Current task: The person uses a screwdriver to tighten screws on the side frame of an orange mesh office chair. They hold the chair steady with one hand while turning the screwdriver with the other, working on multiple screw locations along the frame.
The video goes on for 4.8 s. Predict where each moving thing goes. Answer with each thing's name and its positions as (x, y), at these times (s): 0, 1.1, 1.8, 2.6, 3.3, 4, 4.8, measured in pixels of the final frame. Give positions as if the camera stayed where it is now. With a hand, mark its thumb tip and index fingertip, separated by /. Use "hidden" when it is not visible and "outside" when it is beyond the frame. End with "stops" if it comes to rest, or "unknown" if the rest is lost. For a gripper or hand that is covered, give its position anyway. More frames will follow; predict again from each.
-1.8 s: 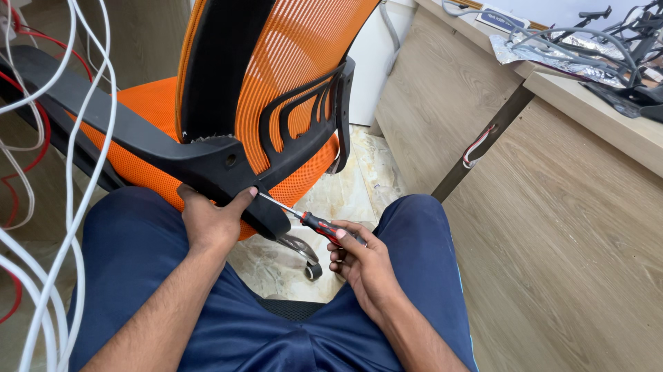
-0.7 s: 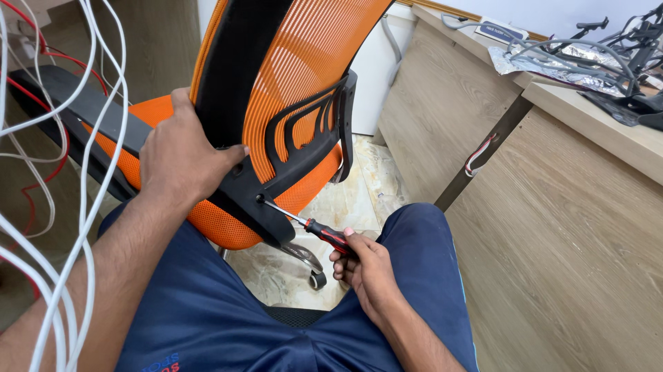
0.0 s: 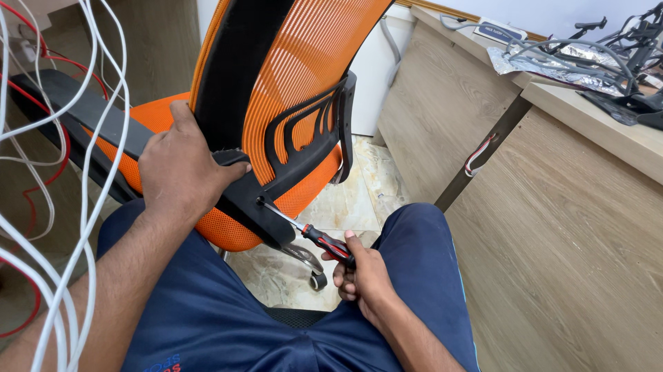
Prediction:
right hand: (350, 231)/(323, 256) (344, 234)/(330, 249) (339, 244)/(333, 234) (343, 231)/(332, 246) (346, 236)/(336, 236) (346, 234)/(329, 249) (344, 242)/(333, 239)

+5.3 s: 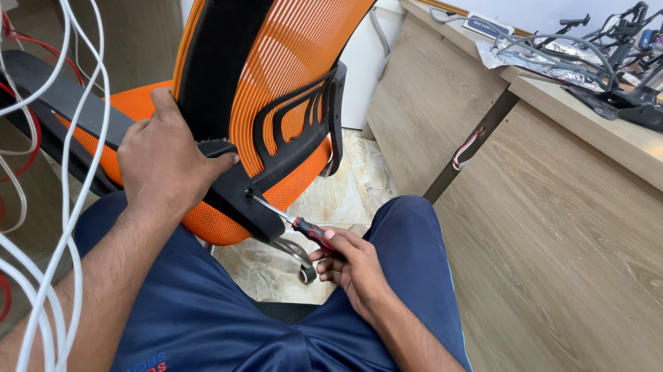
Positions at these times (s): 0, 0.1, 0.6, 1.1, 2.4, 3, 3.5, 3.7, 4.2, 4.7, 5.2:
red and black screwdriver: (302, 225) (303, 228) (303, 230) (307, 220) (328, 208) (325, 207) stops
orange mesh office chair: (236, 126) (236, 127) (237, 128) (238, 128) (261, 120) (258, 118) stops
left hand: (228, 157)/(174, 115) (228, 159)/(174, 114) (224, 166)/(176, 118) (227, 164)/(183, 117) (246, 170)/(216, 93) (240, 171)/(208, 95) stops
right hand: (333, 236)/(319, 234) (335, 230)/(317, 245) (333, 232)/(316, 246) (346, 215)/(328, 235) (357, 208)/(349, 220) (355, 211)/(347, 213) (352, 212)/(345, 225) (352, 213)/(344, 219) (345, 223)/(345, 218) (350, 218)/(345, 216) (352, 215)/(345, 217)

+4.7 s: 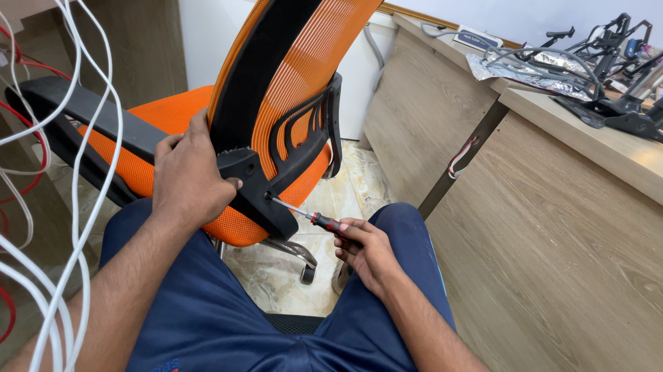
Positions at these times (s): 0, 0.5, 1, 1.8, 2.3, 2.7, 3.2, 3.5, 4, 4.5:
red and black screwdriver: (319, 219) (320, 220) (319, 216) (320, 222) (324, 222) (326, 221) (327, 225) (327, 225) (333, 226) (321, 220)
left hand: (238, 185)/(207, 112) (237, 185)/(206, 113) (238, 180)/(200, 104) (243, 186)/(201, 105) (263, 223)/(275, 208) (265, 214)/(269, 205) (257, 199)/(269, 189) (263, 206)/(276, 184) (267, 205)/(289, 175) (259, 195)/(293, 158)
right hand: (347, 226)/(342, 224) (348, 223)/(341, 225) (349, 219)/(339, 222) (353, 218)/(337, 239) (358, 219)/(347, 237) (359, 218)/(349, 238) (361, 221)/(350, 239) (361, 220)/(351, 238) (366, 222)/(351, 240) (361, 228)/(337, 232)

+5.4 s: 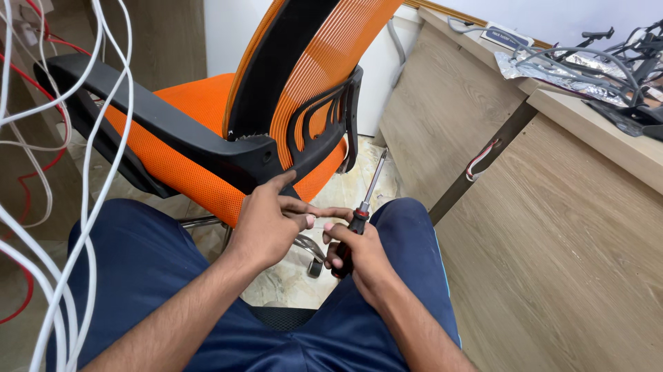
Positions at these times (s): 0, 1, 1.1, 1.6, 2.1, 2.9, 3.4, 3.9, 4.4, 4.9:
red and black screwdriver: (360, 215) (363, 212) (370, 216) (384, 226) (386, 229) (390, 218) (384, 217) (391, 219) (381, 200) (373, 180)
orange mesh office chair: (270, 124) (270, 124) (270, 124) (270, 124) (271, 120) (266, 120) (268, 117) (258, 118) (258, 114) (258, 120)
small dark screw: hidden (328, 223) (331, 225) (343, 232) (347, 231) (351, 218) (345, 222) (351, 209) hidden hidden
left hand: (308, 219)/(289, 171) (329, 230)/(341, 209) (326, 231)/(332, 214) (264, 182)/(291, 150) (257, 184)/(261, 167) (258, 194)/(277, 149) (284, 147)/(281, 132) (280, 153)/(289, 148) (277, 149)/(289, 145) (272, 149)/(288, 143)
right hand: (330, 230)/(324, 221) (334, 226)/(329, 217) (338, 226)/(334, 223) (348, 234)/(347, 230) (353, 234)/(352, 229) (358, 218)/(357, 218) (354, 220)/(351, 219) (363, 211)/(359, 208) (348, 195)/(343, 192) (339, 175)/(337, 178)

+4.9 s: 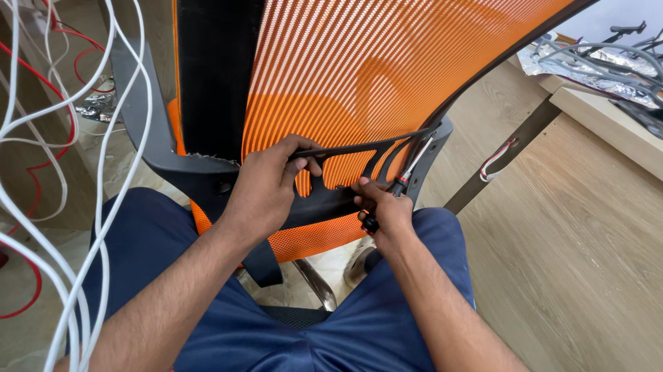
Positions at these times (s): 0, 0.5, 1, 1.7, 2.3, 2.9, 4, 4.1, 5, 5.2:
red and black screwdriver: (399, 186) (394, 181) (389, 184) (393, 190) (367, 218) (366, 203) (377, 228) (374, 230) (353, 235) (354, 229)
orange mesh office chair: (288, 126) (285, 124) (285, 122) (287, 124) (293, 126) (297, 124) (309, 136) (308, 136) (317, 138) (320, 137)
left hand: (302, 157)/(317, 150) (306, 156)/(319, 152) (298, 161)/(315, 149) (309, 175)/(313, 147) (250, 174)/(151, 123) (236, 177)/(139, 131) (274, 175)/(232, 113) (273, 176)/(232, 117) (293, 175)/(260, 116) (289, 180)/(263, 108)
right hand: (364, 180)/(361, 183) (354, 177)/(357, 183) (353, 179)/(363, 192) (361, 188)/(364, 194) (354, 231)/(350, 214) (355, 221)/(354, 208) (383, 241)/(371, 233) (380, 244)/(369, 235) (369, 248)/(351, 250) (366, 249)/(354, 220)

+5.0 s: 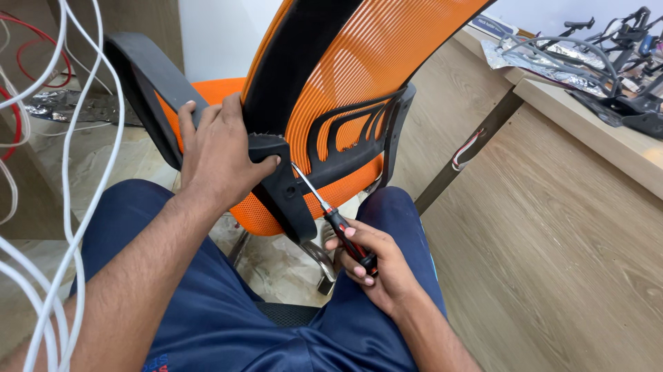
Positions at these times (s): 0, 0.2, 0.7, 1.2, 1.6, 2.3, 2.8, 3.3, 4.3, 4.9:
red and black screwdriver: (335, 218) (335, 213) (328, 210) (324, 209) (322, 202) (315, 208) (315, 208) (322, 202) (337, 213) (320, 200)
left hand: (273, 162)/(237, 103) (269, 167)/(239, 95) (272, 163)/(243, 99) (271, 165)/(244, 101) (271, 163)/(242, 100) (273, 163)/(241, 104) (271, 157)/(239, 108) (274, 162)/(238, 108) (285, 164)/(242, 125) (270, 154)/(221, 114)
right hand: (351, 228)/(333, 233) (348, 230)/(335, 204) (343, 229)/(330, 202) (335, 223)/(323, 199) (335, 209)/(328, 225) (317, 230)/(325, 199) (318, 229)/(323, 204) (339, 206)/(317, 213) (369, 220)/(347, 241) (359, 205)/(334, 239)

